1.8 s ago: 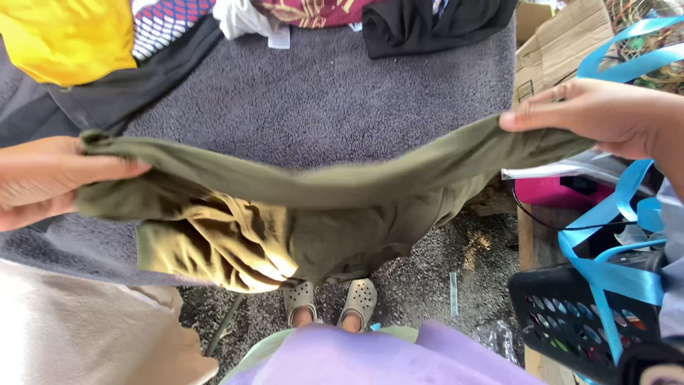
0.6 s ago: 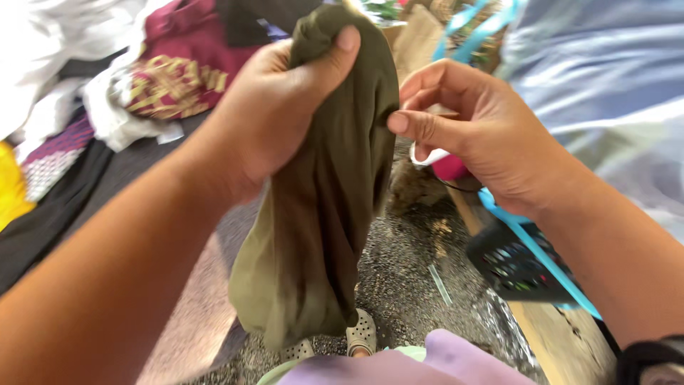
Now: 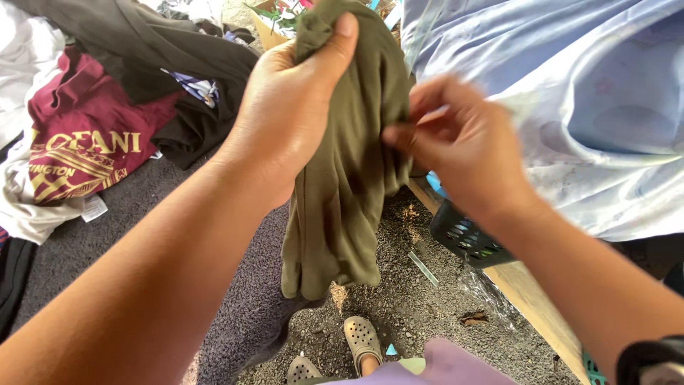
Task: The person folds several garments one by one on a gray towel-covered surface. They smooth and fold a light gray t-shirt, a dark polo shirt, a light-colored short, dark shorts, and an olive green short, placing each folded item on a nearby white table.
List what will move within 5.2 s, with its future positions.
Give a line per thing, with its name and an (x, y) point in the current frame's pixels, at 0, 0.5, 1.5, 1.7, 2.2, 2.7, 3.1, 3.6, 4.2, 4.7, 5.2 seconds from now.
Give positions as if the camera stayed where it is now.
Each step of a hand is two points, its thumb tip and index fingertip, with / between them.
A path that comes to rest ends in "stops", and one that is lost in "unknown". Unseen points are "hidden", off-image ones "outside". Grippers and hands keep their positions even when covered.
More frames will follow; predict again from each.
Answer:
olive green shorts: (347, 160) (291, 157) (303, 183) (312, 183) (278, 168) (268, 153) (281, 136) (333, 167) (215, 128) (142, 162) (225, 205)
left hand: (344, 23)/(357, 63) (281, 11)/(304, 53) (269, 69)/(299, 97) (283, 75)/(313, 104) (204, 29)/(245, 50) (142, 71)/(159, 75) (137, 55)/(157, 69) (221, 127)/(262, 148) (7, 29)/(12, 31) (47, 270)/(49, 257) (125, 266)/(128, 270)
right hand: (398, 137)/(410, 119) (375, 155)/(373, 139) (344, 118)/(345, 99) (344, 108)/(349, 98) (338, 220)/(338, 196) (408, 94)/(399, 93) (392, 79)/(391, 95) (432, 82)/(415, 65) (279, 2)/outside (300, 115)/(286, 114) (310, 146)/(298, 135)

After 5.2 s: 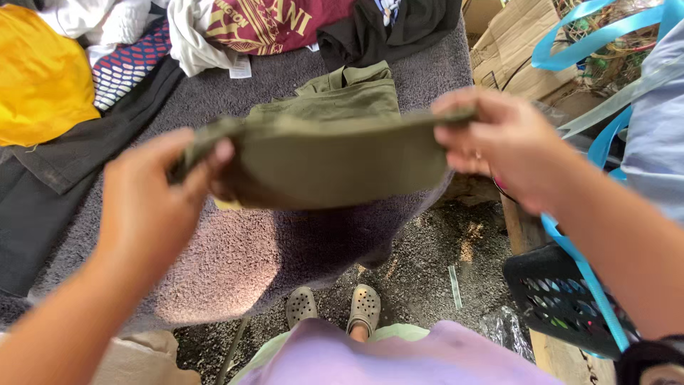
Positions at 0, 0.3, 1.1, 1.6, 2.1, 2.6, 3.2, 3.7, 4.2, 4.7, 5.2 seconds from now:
olive green shorts: (331, 150) (323, 137) (346, 164) (314, 208) outside hidden hidden hidden hidden hidden hidden
left hand: (224, 159)/(221, 161) (237, 95)/(205, 74) (319, 176)/(340, 178) (255, 218)/(274, 210) outside unknown
right hand: (448, 140)/(441, 121) (407, 77)/(420, 64) (416, 192)/(401, 202) (361, 181)/(353, 188) (145, 350)/(148, 329) unknown

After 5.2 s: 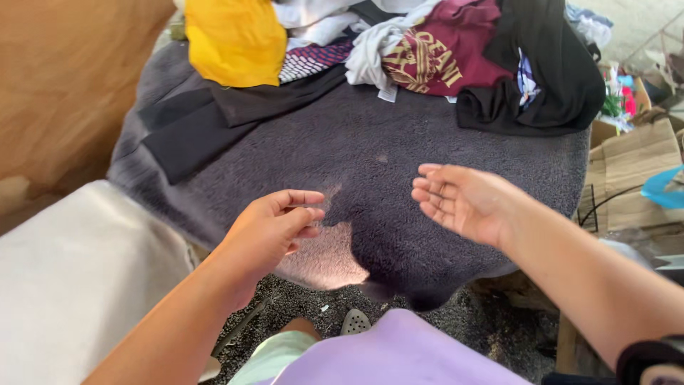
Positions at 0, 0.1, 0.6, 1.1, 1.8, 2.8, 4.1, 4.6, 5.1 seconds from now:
black trousers: (550, 75) (550, 75) (550, 75) (538, 66) (414, 86) (394, 94) (407, 111) (402, 114) (424, 115)
light pink garment: hidden hidden hidden hidden (568, 22) (526, 51) hidden hidden hidden
purple and white patterned garment: (526, 80) (526, 80) (526, 80) (526, 80) (526, 80) (526, 80) (526, 80) (540, 22) outside
light blue garment: (589, 24) (589, 24) (589, 24) (589, 24) (589, 24) (555, 130) outside stops
left hand: (314, 212)/(322, 205) (333, 183)/(341, 178) (358, 99)/(362, 106) (400, 84)/(398, 91) (352, 67)/(340, 46) (435, 124)/(432, 126) (443, 139)/(430, 141) (420, 146)/(407, 151) (403, 63)/(388, 28)
right hand: (430, 176)/(419, 173) (445, 143)/(434, 143) (487, 77)/(484, 80) (529, 3)/(536, 8) (499, 51)/(494, 44) (549, 68)/(587, 63) outside/(540, 1) (555, 22)/(550, 25) (454, 119)/(457, 127)

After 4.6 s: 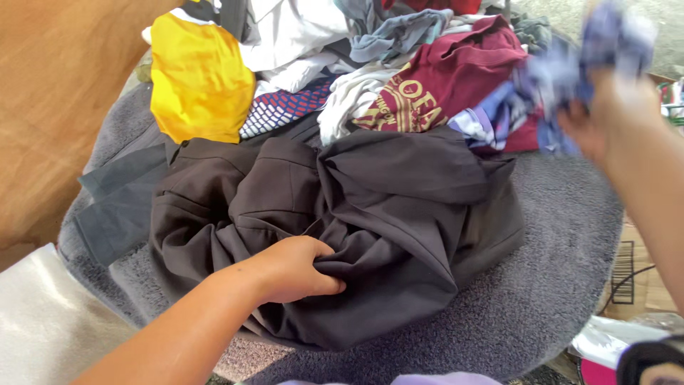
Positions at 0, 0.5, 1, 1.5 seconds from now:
black trousers: (331, 230) (352, 246) (309, 198) (324, 165)
purple and white patterned garment: (561, 86) (427, 76) stops
left hand: (341, 293)/(334, 284) (329, 165)/(314, 109) (223, 80)/(234, 96) (197, 192)/(210, 199)
right hand: (595, 73)/(589, 74) (397, 252)/(413, 247) outside (483, 236)/(473, 241)

